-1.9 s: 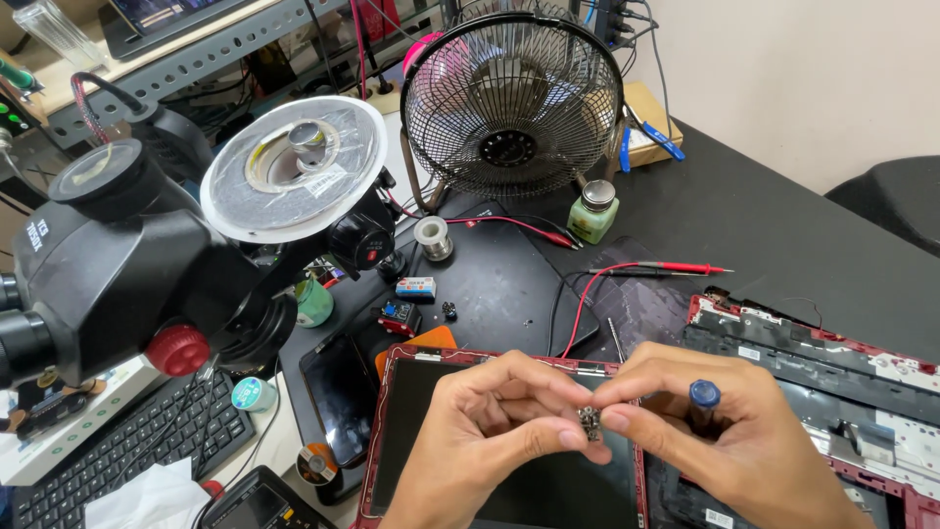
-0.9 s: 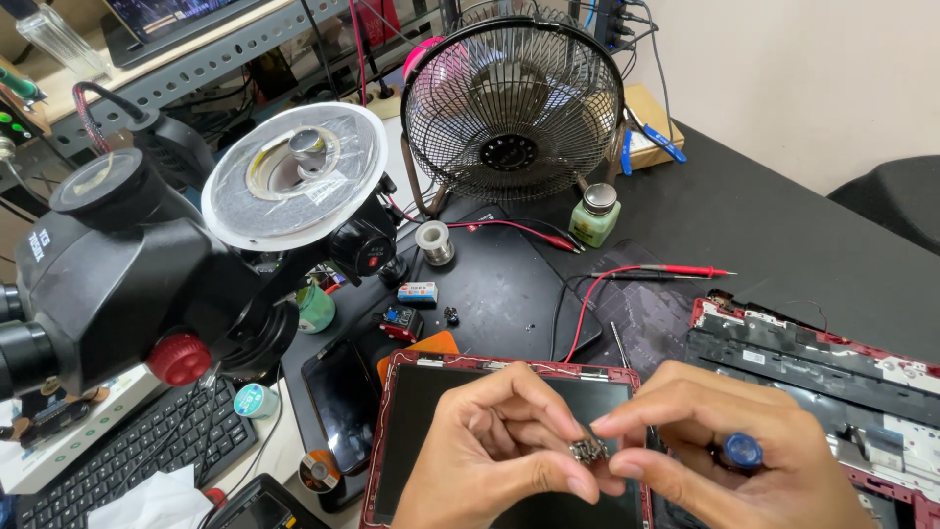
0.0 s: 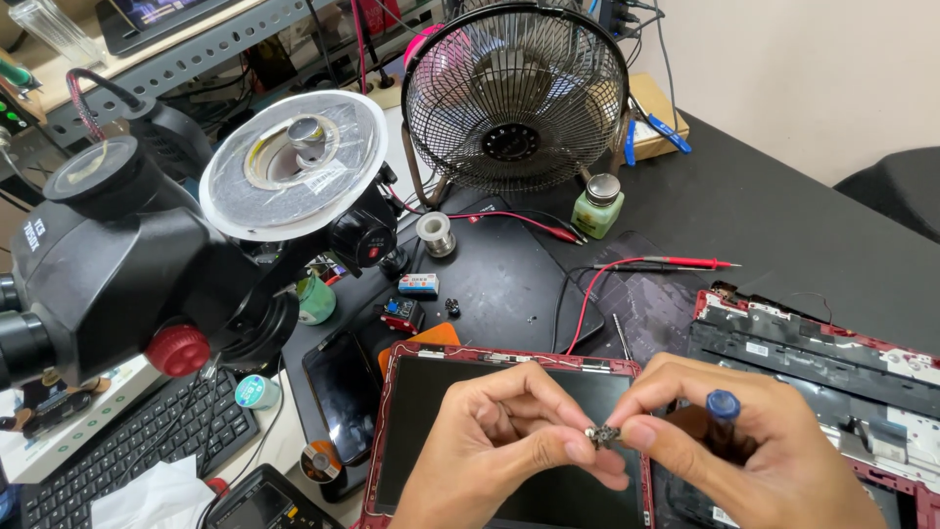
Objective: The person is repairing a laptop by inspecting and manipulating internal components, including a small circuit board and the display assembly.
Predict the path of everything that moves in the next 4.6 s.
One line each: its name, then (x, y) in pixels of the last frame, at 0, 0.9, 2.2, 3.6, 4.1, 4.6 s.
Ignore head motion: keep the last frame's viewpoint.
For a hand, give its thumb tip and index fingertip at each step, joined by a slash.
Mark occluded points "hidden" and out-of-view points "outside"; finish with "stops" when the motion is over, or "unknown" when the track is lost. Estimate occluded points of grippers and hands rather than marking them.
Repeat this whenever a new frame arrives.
small dark metal component: (602, 435) (590, 397) hidden (487, 324) (494, 332) (516, 346)
blue-capped precision screwdriver: (720, 423) (728, 465) (638, 347) (586, 296) (644, 286) (693, 310)
left hand: (580, 437)/(574, 432) (574, 410)/(583, 389) (539, 374)/(543, 359) (477, 338)/(484, 314) (485, 343)/(493, 321) (506, 357)/(513, 334)
right hand: (633, 431)/(632, 429) (628, 408)/(629, 388) (584, 368)/(592, 346) (559, 307)/(559, 294) (596, 295)/(592, 284) (646, 320)/(638, 312)

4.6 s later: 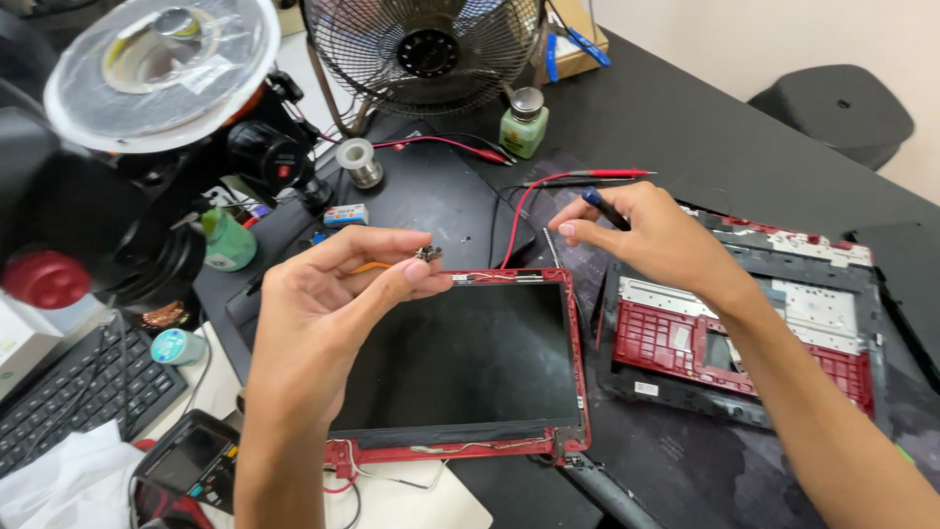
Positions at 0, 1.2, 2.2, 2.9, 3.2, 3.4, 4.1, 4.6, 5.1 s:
small dark metal component: (427, 253) (461, 274) (499, 302) (516, 321) (516, 323) (512, 322) (511, 330) (517, 340) (507, 317)
blue-capped precision screwdriver: (613, 215) (608, 243) (610, 290) (641, 315) (653, 340) (659, 348) (671, 350) (685, 351) (610, 372)
left hand: (416, 264)/(424, 242) (450, 286)/(466, 260) (472, 308)/(475, 281) (496, 338)/(490, 299) (500, 351)/(494, 303) (496, 347)/(496, 304) (496, 348)/(498, 306) (495, 352)/(501, 319) (490, 323)/(508, 291)
right hand: (568, 229)/(561, 224) (527, 259)/(519, 258) (533, 305)/(517, 285) (545, 323)/(538, 304) (542, 323)/(541, 295) (543, 327)/(542, 302) (544, 335)/(545, 309) (540, 356)/(541, 321) (539, 324)/(526, 291)

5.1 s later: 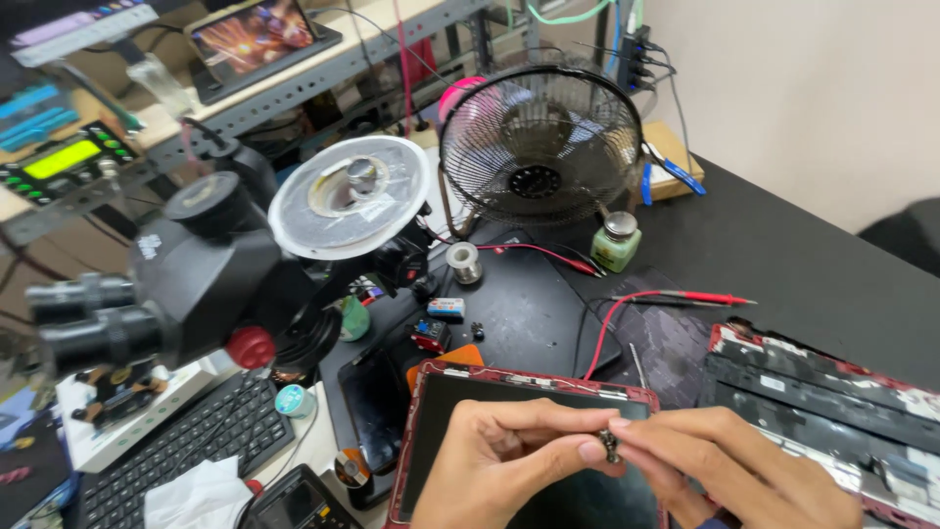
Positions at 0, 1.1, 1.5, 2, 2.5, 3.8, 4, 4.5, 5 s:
small dark metal component: (609, 444) (528, 373) (513, 366) (520, 368) (597, 434) (620, 455) (625, 455) (626, 463) (620, 460)
blue-capped precision screwdriver: (718, 523) (603, 324) (580, 333) (653, 346) (717, 458) (760, 482) (754, 486) (774, 475) (770, 469)
left hand: (594, 449)/(612, 418) (521, 388)/(535, 355) (504, 379)/(515, 348) (515, 380)/(523, 357) (576, 439)/(574, 416) (609, 466)/(605, 437) (605, 462)/(602, 436) (602, 473)/(599, 442) (597, 468)/(597, 440)
right hand: (640, 454)/(630, 421) (582, 342)/(587, 332) (569, 344)/(577, 330) (597, 355)/(594, 346) (634, 456)/(626, 432) (644, 478)/(647, 435) (645, 475)/(643, 442) (658, 473)/(652, 456) (663, 474)/(640, 456)

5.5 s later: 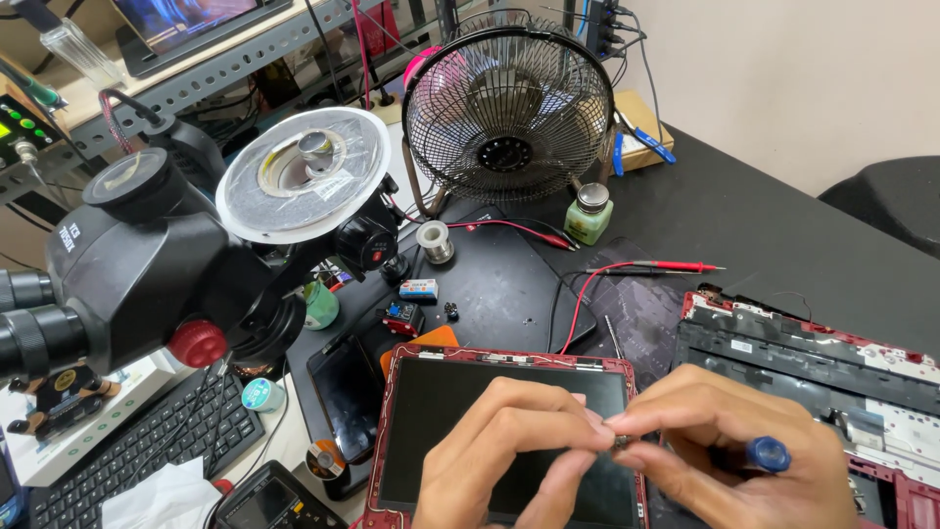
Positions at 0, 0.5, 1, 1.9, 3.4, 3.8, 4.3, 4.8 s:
small dark metal component: (618, 442) (612, 449) (611, 456) (614, 452) hidden hidden hidden (545, 395)
blue-capped precision screwdriver: (755, 457) (770, 484) (782, 477) (771, 471) (736, 443) (662, 379) (631, 385) (640, 389)
left hand: (590, 454)/(589, 430) (597, 462)/(584, 441) (608, 472)/(587, 431) (592, 465)/(588, 436) (587, 431)/(600, 435) (554, 413)/(547, 391) (521, 409)/(521, 392) (522, 407)/(526, 384)
right hand: (630, 451)/(627, 423) (634, 461)/(638, 426) (641, 463)/(645, 441) (643, 459)/(641, 436) (625, 456)/(627, 410) (585, 395)/(582, 373) (565, 390)/(558, 376) (575, 392)/(568, 382)

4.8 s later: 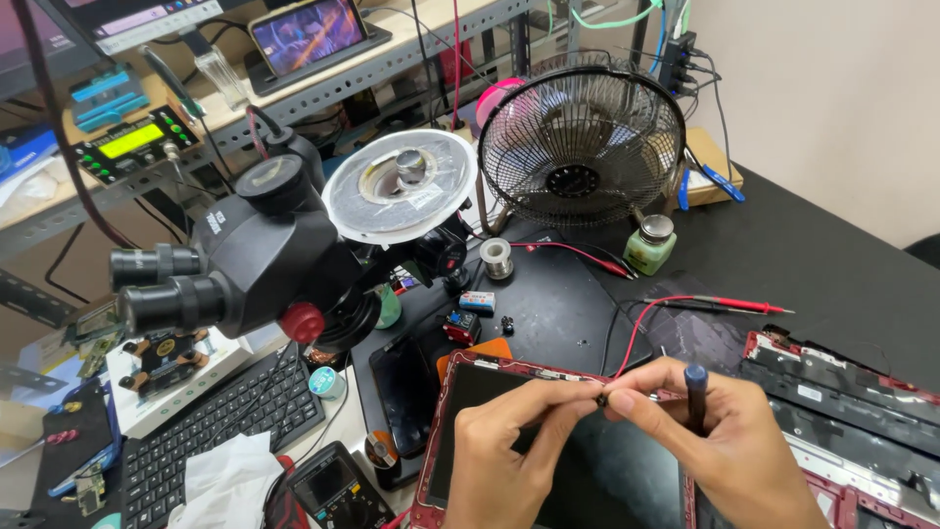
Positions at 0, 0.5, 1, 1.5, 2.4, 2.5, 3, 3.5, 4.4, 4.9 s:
small dark metal component: (602, 400) (621, 435) (633, 451) (621, 428) (620, 429) (619, 430) (618, 430) (620, 431) (622, 439) (617, 430)
blue-capped precision screwdriver: (696, 406) (702, 406) (713, 416) (724, 433) (719, 441) (720, 442) (723, 430) (721, 425) (713, 425) (705, 417)
left hand: (583, 405)/(589, 384) (594, 432)/(605, 416) (605, 447)/(620, 433) (612, 445)/(601, 426) (602, 428)/(601, 430) (606, 429)/(601, 429) (613, 445)/(612, 419) (604, 442)/(615, 412) (617, 455)/(611, 423) (614, 447)/(609, 418)
right hand: (629, 402)/(622, 393) (652, 418)/(650, 439) (659, 441)/(663, 462) (647, 439)/(644, 433) (646, 444)/(646, 432) (643, 443)/(642, 437) (653, 437)/(652, 429) (649, 431)/(659, 436) (647, 433)/(663, 445) (641, 428)/(654, 436)

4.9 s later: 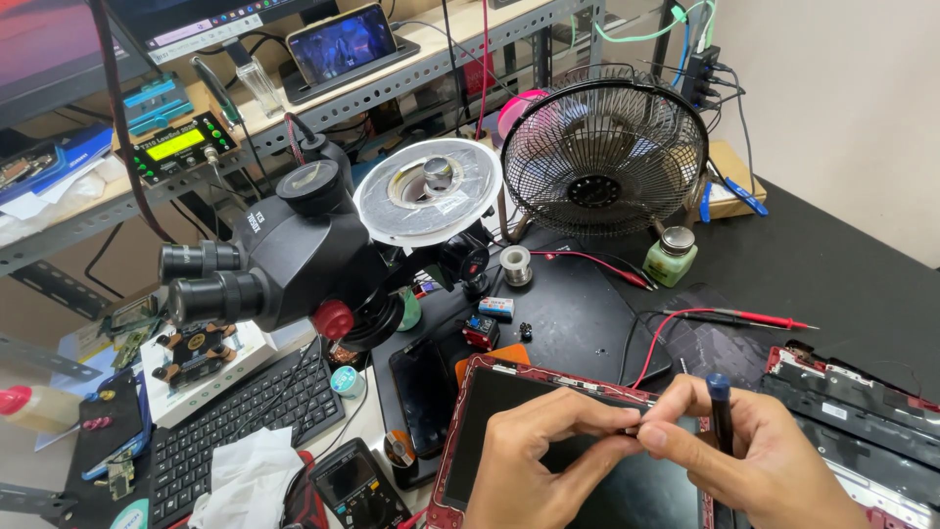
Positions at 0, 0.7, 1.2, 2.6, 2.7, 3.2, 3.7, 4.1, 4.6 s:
blue-capped precision screwdriver: (721, 422) (734, 431) (725, 447) (729, 420) (726, 418) (733, 426) (734, 424) (728, 421) (739, 436)
right hand: (657, 431)/(670, 439) (662, 438)/(658, 425) (660, 435)/(655, 416) (662, 429)/(666, 440) (662, 433)/(673, 446) (662, 430)/(654, 429) (662, 439)/(668, 433) (662, 443)/(675, 431) (663, 459)/(669, 440)

